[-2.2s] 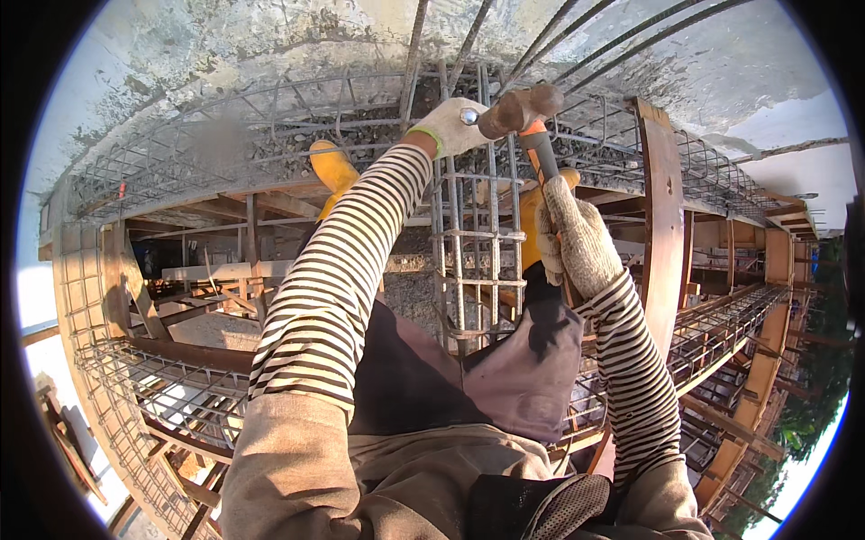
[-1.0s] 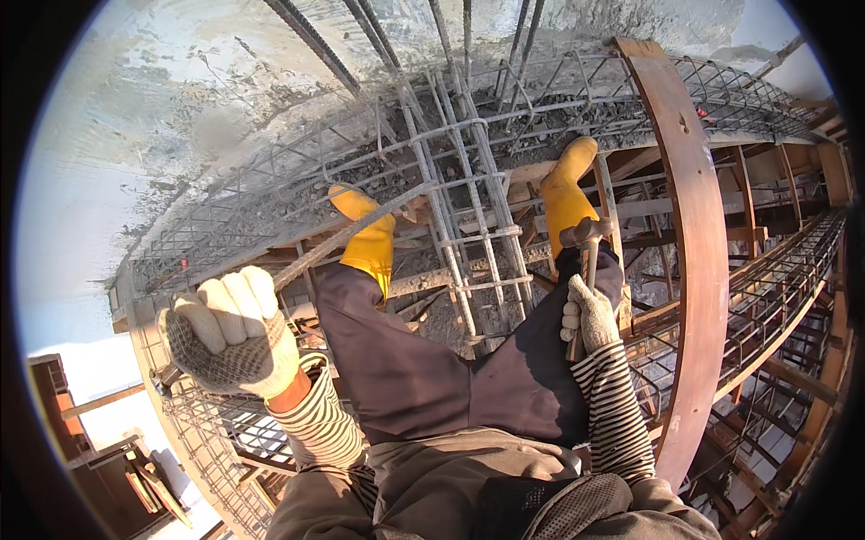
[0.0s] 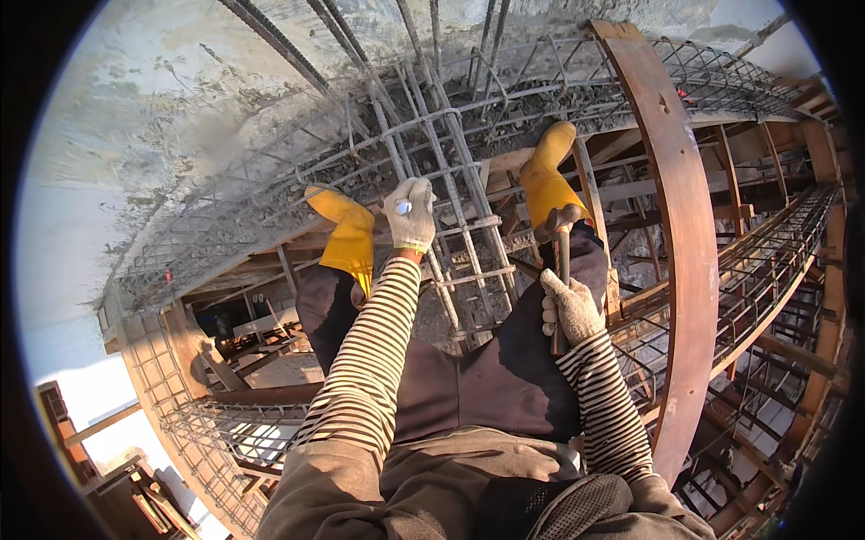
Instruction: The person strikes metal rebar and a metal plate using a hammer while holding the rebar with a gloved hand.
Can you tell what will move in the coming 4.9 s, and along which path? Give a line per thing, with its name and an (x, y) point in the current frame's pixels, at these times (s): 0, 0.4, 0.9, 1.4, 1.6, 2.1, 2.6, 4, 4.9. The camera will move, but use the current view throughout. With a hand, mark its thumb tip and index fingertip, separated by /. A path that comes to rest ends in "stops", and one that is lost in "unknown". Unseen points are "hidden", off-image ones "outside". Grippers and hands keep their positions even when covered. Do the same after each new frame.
ball-peen hammer with grey and orange handle: (561, 250) (613, 274) (498, 275) (460, 270) (454, 297) (437, 284) (437, 325) (449, 300) (437, 317)
long rebar chisel rod with shiny end: (404, 208) (427, 208) (456, 216) (426, 209) (420, 221) (395, 228) (403, 228) (412, 234) (397, 233)
left hand: (420, 177)/(426, 198) (443, 183)/(438, 198) (472, 216)/(466, 203) (441, 201)/(434, 205) (443, 197)/(433, 203) (436, 200)/(426, 206) (440, 201)/(424, 206) (444, 200)/(432, 210) (432, 201)/(419, 206)
right hand: (545, 272)/(552, 289) (547, 345)/(538, 323) (487, 330)/(478, 302) (472, 320)/(473, 306) (468, 334)/(467, 307) (468, 326)/(461, 314) (469, 362)/(456, 330) (466, 334)/(465, 318) (474, 345)/(465, 319)

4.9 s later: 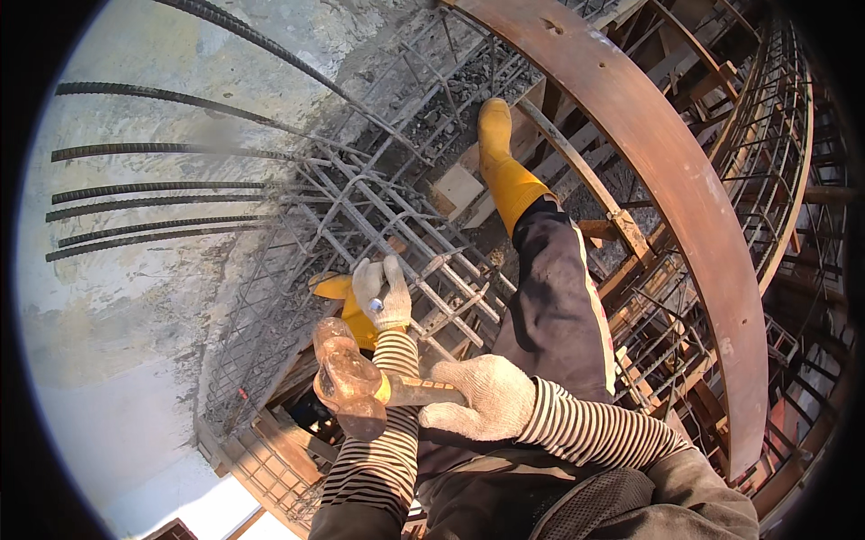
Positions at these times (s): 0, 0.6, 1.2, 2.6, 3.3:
ball-peen hammer with grey and orange handle: (392, 390) (443, 305) (552, 251) stops
long rebar chisel rod with shiny end: (377, 304) (348, 304) (284, 352) (360, 220) (322, 208)
left hand: (391, 262)/(386, 270) (338, 274)/(356, 280) (145, 528)/(186, 494) (364, 173)/(382, 188) (338, 177)/(359, 189)
right hand: (423, 407)/(430, 375) (459, 346)/(464, 354) (546, 274)/(557, 296) (545, 274)/(548, 300) (544, 276)/(547, 299)

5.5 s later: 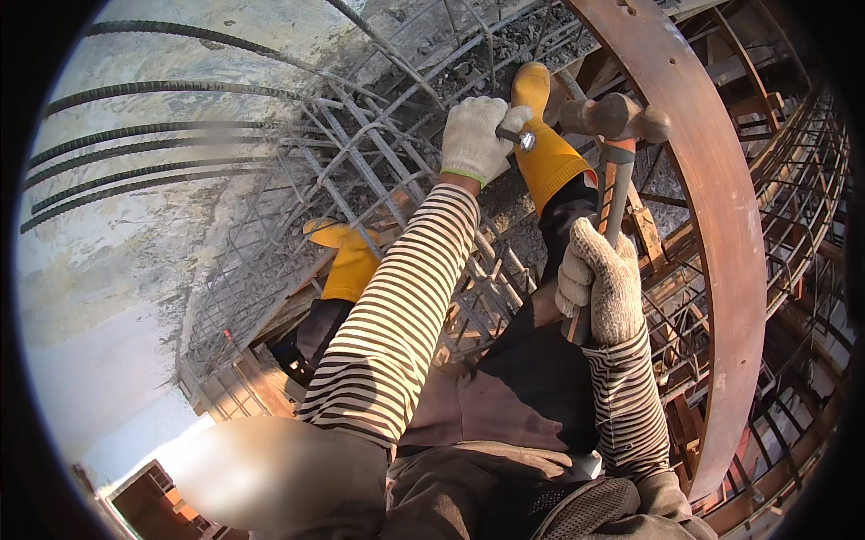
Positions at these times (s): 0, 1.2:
ball-peen hammer with grey and orange handle: (615, 182) (577, 209)
long rebar chisel rod with shiny end: (511, 135) (486, 131)
left hand: (524, 127)/(502, 125) (495, 119)/(480, 114)
right hand: (579, 225)/(581, 238) (538, 243)/(540, 258)

